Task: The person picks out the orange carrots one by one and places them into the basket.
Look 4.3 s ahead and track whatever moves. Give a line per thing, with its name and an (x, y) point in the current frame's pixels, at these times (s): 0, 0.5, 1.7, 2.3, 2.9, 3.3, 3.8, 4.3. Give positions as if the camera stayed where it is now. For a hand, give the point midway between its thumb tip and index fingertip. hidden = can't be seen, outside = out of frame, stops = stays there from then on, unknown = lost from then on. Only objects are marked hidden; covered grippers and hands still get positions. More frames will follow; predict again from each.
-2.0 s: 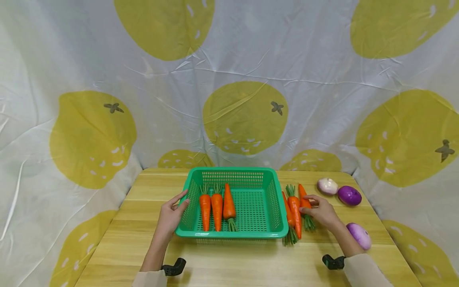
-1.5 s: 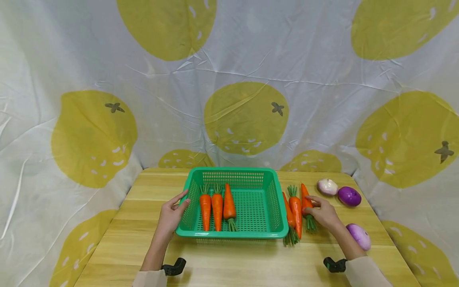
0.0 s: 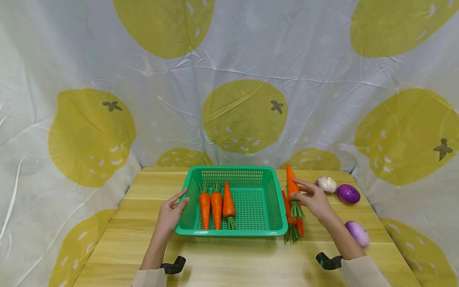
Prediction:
orange carrot with green stem: (293, 187) (276, 187) (244, 193) (242, 200) (241, 203) stops
right hand: (289, 187) (272, 187) (237, 195) (234, 201) (233, 204) (234, 206) (234, 206) (239, 199)

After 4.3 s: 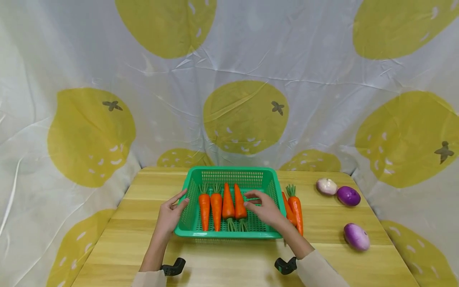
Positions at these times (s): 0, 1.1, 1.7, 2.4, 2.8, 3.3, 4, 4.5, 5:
orange carrot with green stem: (296, 210) (296, 210) (296, 210) (296, 210) (299, 211) (300, 212) (305, 213) (308, 213) (308, 208)
right hand: (239, 200) (284, 192) (294, 197) (291, 201) (288, 201) (289, 203) (294, 204) (297, 203) (299, 199)

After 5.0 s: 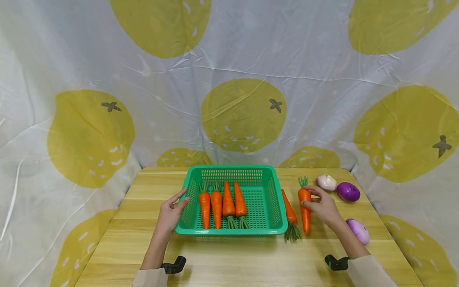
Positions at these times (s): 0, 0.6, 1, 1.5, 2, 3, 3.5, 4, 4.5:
orange carrot with green stem: (305, 204) (302, 201) (299, 198) (292, 194) (280, 188) (253, 194) (250, 195) (251, 200) (250, 204)
right hand: (299, 196) (297, 190) (294, 188) (288, 183) (275, 179) (247, 184) (244, 186) (243, 192) (242, 197)

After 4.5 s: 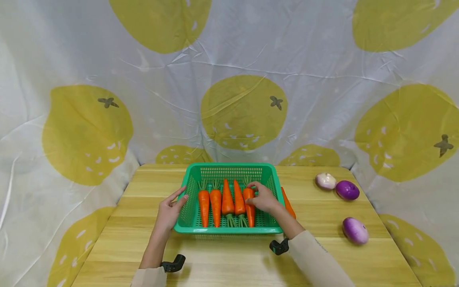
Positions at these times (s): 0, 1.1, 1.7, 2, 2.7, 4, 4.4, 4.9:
right hand: (241, 195) (243, 189) (253, 185) (267, 184) (286, 186) (279, 204) (281, 208) (282, 208)

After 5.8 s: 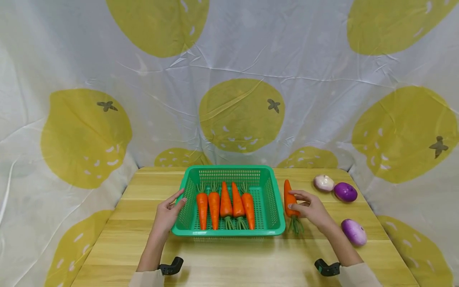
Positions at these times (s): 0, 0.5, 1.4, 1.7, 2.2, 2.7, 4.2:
orange carrot with green stem: (290, 203) (289, 196) (270, 190) (263, 192) (254, 193) (254, 196) (259, 204)
right hand: (285, 198) (284, 192) (265, 187) (258, 188) (249, 192) (247, 195) (266, 187)

